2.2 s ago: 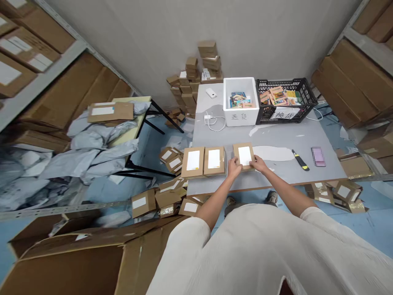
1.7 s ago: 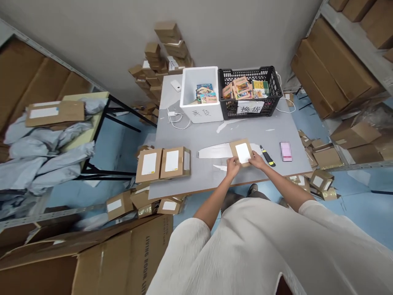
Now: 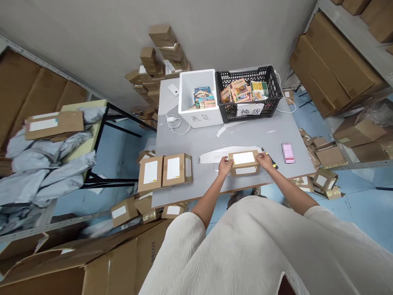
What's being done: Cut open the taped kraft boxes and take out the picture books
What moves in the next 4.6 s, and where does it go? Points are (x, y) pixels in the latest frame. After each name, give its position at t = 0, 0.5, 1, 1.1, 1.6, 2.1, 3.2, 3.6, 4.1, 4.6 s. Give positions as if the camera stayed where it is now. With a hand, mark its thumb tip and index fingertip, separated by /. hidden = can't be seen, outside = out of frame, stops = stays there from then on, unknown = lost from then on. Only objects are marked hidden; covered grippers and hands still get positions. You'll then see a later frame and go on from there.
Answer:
small taped kraft box with white label: (244, 161) (244, 158) (243, 160) (243, 160) (245, 152) (235, 149) (230, 151) (229, 156) (238, 155) (237, 156)
left hand: (232, 160)/(228, 157) (232, 155)/(231, 153) (232, 159)/(227, 156) (231, 158)/(227, 155) (232, 154)/(229, 150) (241, 154)/(242, 146) (240, 154)/(237, 146) (218, 159)/(214, 151) (230, 163)/(230, 156) (236, 169)/(235, 158)
right hand: (256, 156)/(257, 155) (255, 155)/(254, 151) (254, 155)/(255, 154) (254, 155)/(255, 153) (257, 151)/(258, 149) (247, 148)/(244, 147) (244, 150)/(241, 149) (241, 156)/(241, 155) (261, 157)/(260, 154) (266, 163)/(267, 159)

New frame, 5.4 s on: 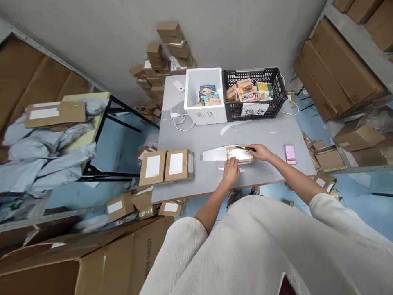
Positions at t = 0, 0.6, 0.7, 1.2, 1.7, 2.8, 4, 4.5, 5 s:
black and yellow utility knife: (247, 148) (238, 153) (238, 153) (239, 154) (241, 152) (266, 148) (269, 151) (262, 150) (263, 152)
left hand: (237, 168)/(240, 159) (237, 171)/(240, 160) (237, 171)/(240, 160) (237, 170)/(239, 160) (235, 170)/(238, 160) (235, 169)/(237, 158) (248, 160)/(247, 153) stops
right hand: (248, 152)/(246, 149) (242, 155)/(242, 154) (242, 155)/(241, 154) (242, 155)/(241, 155) (244, 155)/(242, 155) (269, 150)/(265, 151) (267, 153)/(264, 152) (262, 152)/(261, 154) (262, 155)/(262, 157)

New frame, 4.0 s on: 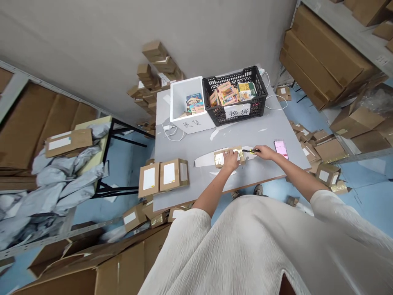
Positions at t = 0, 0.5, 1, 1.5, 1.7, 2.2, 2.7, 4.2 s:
black and yellow utility knife: (254, 151) (248, 151) (248, 153) (251, 156) (254, 155) (254, 155) (252, 155) (241, 145)
left hand: (239, 162)/(237, 155) (239, 163)/(238, 156) (239, 163)/(239, 155) (240, 162)/(239, 155) (240, 162)/(239, 153) (236, 155)/(237, 146) (235, 158)/(238, 147) (237, 164)/(235, 155)
right hand: (256, 153)/(253, 151) (250, 152)/(251, 154) (250, 155)/(251, 157) (251, 159)/(253, 160) (253, 157)/(254, 157) (255, 157)/(252, 154) (253, 158)/(251, 154) (241, 149)/(240, 146)

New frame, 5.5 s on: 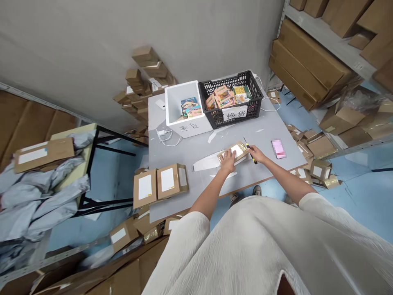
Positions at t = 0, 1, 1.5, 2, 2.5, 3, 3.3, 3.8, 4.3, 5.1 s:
small taped kraft box with white label: (233, 154) (230, 158) (230, 158) (230, 158) (230, 157) (230, 157) (230, 157) (230, 158) (230, 159) (238, 162)
left hand: (235, 167)/(236, 152) (238, 164)/(239, 157) (238, 165)/(239, 157) (238, 164)/(239, 156) (233, 156)/(236, 149) (234, 157)/(236, 148) (233, 159)/(235, 149) (232, 160)/(234, 150) (235, 160)/(234, 151) (227, 161)/(220, 155)
right hand: (248, 149)/(249, 150) (253, 153)/(251, 153) (250, 152)/(249, 152) (249, 159)/(250, 160) (254, 154)/(251, 153) (253, 159)/(249, 155) (252, 159)/(248, 154) (252, 158)/(248, 153) (252, 154)/(250, 149) (250, 150)/(250, 149)

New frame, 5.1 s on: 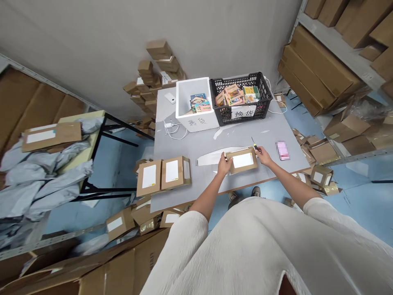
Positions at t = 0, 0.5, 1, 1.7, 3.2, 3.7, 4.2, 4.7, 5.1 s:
black and yellow utility knife: (255, 147) (256, 148) (252, 147) (242, 154) (266, 150) (263, 154) (258, 152) (260, 152) (263, 156)
left hand: (231, 158)/(224, 152) (232, 161)/(226, 154) (231, 162)/(228, 154) (233, 162)/(229, 153) (230, 162)/(232, 152) (247, 162)/(247, 154) stops
right hand: (255, 150)/(255, 148) (256, 152)/(256, 151) (253, 149)/(250, 147) (240, 157)/(241, 158) (267, 151)/(268, 153) (265, 154)/(264, 157) (262, 152)/(259, 152) (263, 153)/(260, 154) (266, 157)/(264, 159)

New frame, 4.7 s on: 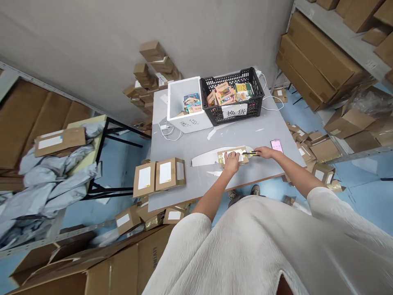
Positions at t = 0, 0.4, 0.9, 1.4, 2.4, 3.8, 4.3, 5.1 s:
black and yellow utility knife: (254, 152) (257, 157) (256, 155) (256, 157) (255, 154) (255, 151) (255, 152) (258, 143)
left hand: (239, 164)/(240, 156) (239, 163)/(240, 155) (236, 156)/(239, 149) (237, 155)/(238, 149) (236, 155)/(237, 147) (239, 153)/(240, 146) (239, 154)/(240, 147) (243, 158)/(241, 149)
right hand: (256, 153)/(253, 154) (259, 157)/(257, 159) (257, 157)/(254, 154) (258, 160)/(254, 156) (257, 157)/(253, 152) (258, 152)/(252, 149) (258, 153)/(253, 149) (261, 146)/(257, 141)

